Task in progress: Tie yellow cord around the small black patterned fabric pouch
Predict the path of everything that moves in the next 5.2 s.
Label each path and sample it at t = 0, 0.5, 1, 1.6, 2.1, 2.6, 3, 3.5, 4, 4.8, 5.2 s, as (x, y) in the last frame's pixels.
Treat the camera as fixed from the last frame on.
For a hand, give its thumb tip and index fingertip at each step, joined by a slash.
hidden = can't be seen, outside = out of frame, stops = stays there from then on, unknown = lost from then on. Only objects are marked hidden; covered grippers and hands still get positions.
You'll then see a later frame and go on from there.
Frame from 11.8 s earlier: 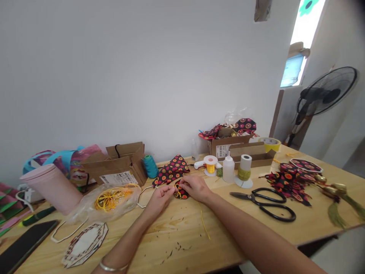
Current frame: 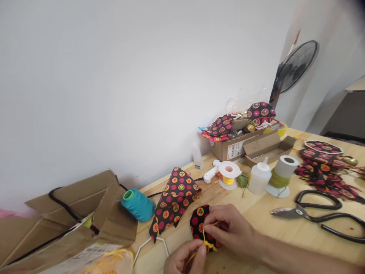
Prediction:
yellow cord: (206, 243) (203, 239) (203, 241) (204, 243) (200, 239) (201, 241) (201, 241) (208, 247) (204, 250) (205, 239) (205, 243)
small black patterned fabric pouch: (202, 225) (204, 224) (207, 229) (203, 233) (201, 227) (201, 231) (200, 231) (201, 236) stops
right hand: (207, 227)/(204, 233) (206, 239)/(205, 246) (209, 232)/(208, 236) (212, 226)/(205, 236) (205, 248)/(198, 238) (209, 241)/(205, 246) (205, 243)/(202, 250) (208, 240)/(214, 247) (214, 244)/(220, 244) (219, 205)/(216, 202) (209, 245)/(201, 234)

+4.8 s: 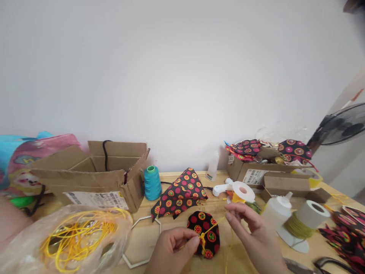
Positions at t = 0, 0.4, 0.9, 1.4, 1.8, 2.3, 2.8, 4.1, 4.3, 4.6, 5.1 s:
yellow cord: (203, 237) (202, 241) (203, 243) (203, 246) (205, 244) (204, 242) (203, 244) (204, 243) (204, 244) stops
left hand: (202, 239)/(202, 240) (201, 237)/(202, 244) (205, 248)/(209, 243) (207, 249)/(211, 247) (206, 249)/(209, 247) (202, 242)/(207, 242) (202, 239)/(202, 245) (201, 242)/(201, 245) (202, 242)/(203, 245) (203, 246)/(205, 250) (203, 245)/(206, 252)
right hand: (227, 213)/(225, 210) (206, 243)/(201, 230) (206, 239)/(199, 240) (208, 242)/(202, 244) (209, 230)/(207, 239) (211, 228)/(208, 233) (210, 232)/(206, 237) (205, 239)/(198, 244) (206, 238)/(200, 244) (207, 241)/(203, 252) (206, 237)/(203, 247)

